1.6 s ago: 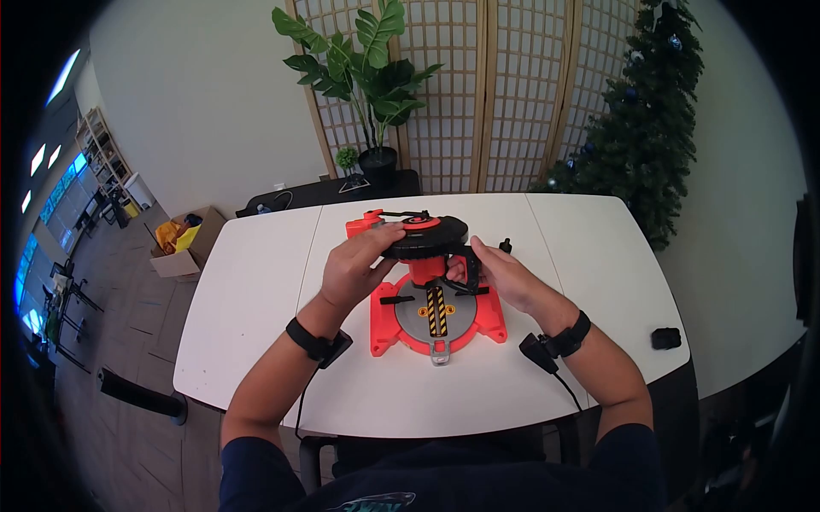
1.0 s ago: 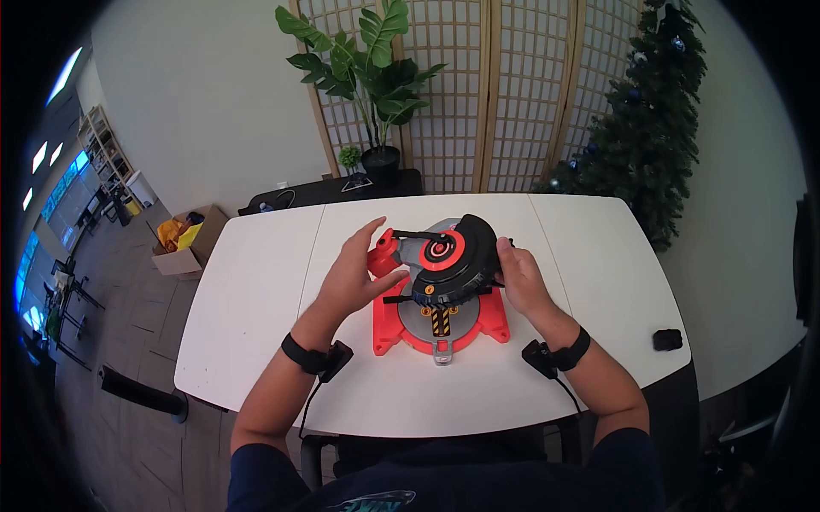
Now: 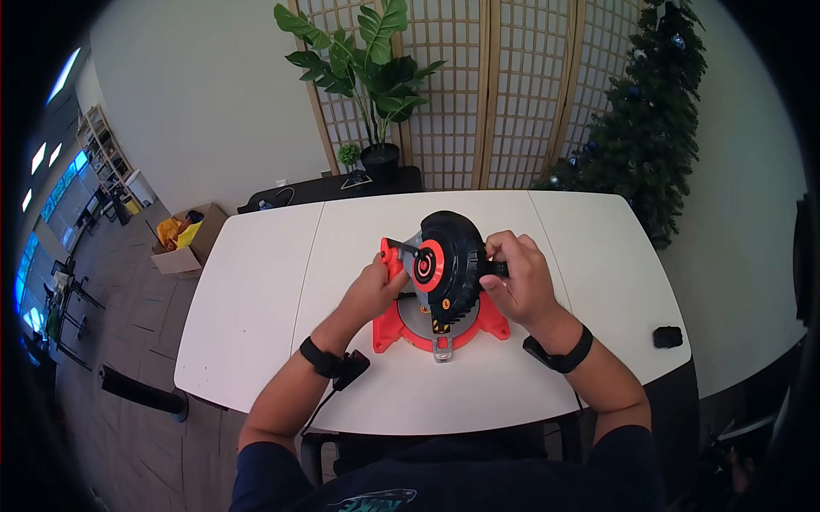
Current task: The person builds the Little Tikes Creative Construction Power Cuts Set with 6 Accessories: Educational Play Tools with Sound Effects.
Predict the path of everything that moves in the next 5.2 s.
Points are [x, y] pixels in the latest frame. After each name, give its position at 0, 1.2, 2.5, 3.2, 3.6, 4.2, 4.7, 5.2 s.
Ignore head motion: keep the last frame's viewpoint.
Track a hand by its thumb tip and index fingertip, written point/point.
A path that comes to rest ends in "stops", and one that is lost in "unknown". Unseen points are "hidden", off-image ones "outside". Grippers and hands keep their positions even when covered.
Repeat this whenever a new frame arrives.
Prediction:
black and orange toy saw head: [445, 265] [452, 236] [441, 240] [435, 236] [435, 233] [437, 236] [439, 246] [440, 249]
orange toy saw base with gray turntable: [439, 311] [439, 311] [439, 311] [439, 295] stops
left hand: [406, 268]/[392, 270] [428, 262]/[420, 240] [430, 274]/[425, 255] [428, 264]/[415, 248] [429, 253]/[419, 224] [428, 258]/[426, 223] [425, 265]/[427, 235] [425, 261]/[425, 237]
right hand: [471, 276]/[490, 250] [459, 219]/[493, 208] [439, 225]/[471, 217] [431, 222]/[460, 212] [431, 217]/[460, 208] [435, 223]/[465, 212] [437, 232]/[466, 229] [438, 238]/[465, 234]

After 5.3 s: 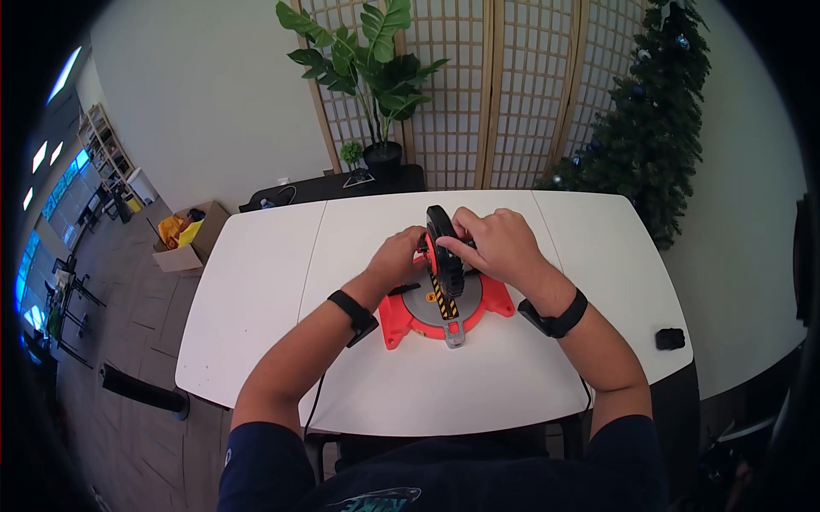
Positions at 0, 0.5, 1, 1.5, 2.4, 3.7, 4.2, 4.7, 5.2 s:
black and orange toy saw head: [443, 250] [444, 253] [447, 266] [450, 279] [446, 252] [445, 253] [447, 251] [445, 243] [445, 242]
left hand: [428, 259]/[429, 237] [424, 261]/[427, 233] [420, 286]/[403, 250] [424, 324]/[401, 271] [422, 327]/[405, 275] [406, 336]/[391, 272] [406, 333]/[391, 272] [402, 323]/[392, 259] [407, 321]/[401, 262]
right hand: [442, 240]/[468, 234] [445, 252]/[472, 241] [453, 304]/[473, 272] [457, 337]/[477, 297] [478, 258]/[485, 235] [490, 310]/[486, 259] [493, 310]/[481, 260] [489, 304]/[479, 253] [499, 249]/[511, 225]

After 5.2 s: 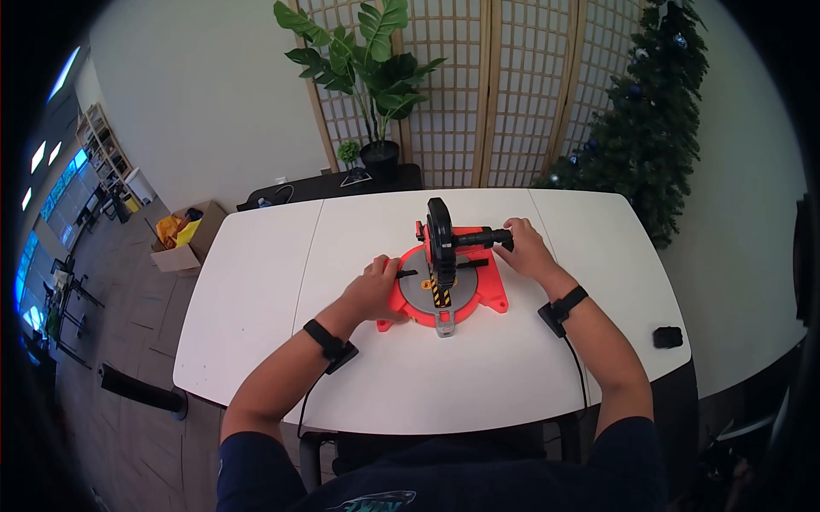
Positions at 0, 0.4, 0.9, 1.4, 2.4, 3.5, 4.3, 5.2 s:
small black screw-in knob: [507, 244] [508, 241] [521, 238] [478, 323] [450, 351] stops
right hand: [496, 247]/[507, 223] [504, 247]/[511, 234] [511, 245]/[521, 234] [476, 316]/[474, 313] [444, 341]/[445, 349] [444, 342]/[444, 349] [444, 340]/[443, 346] [448, 335]/[443, 341]

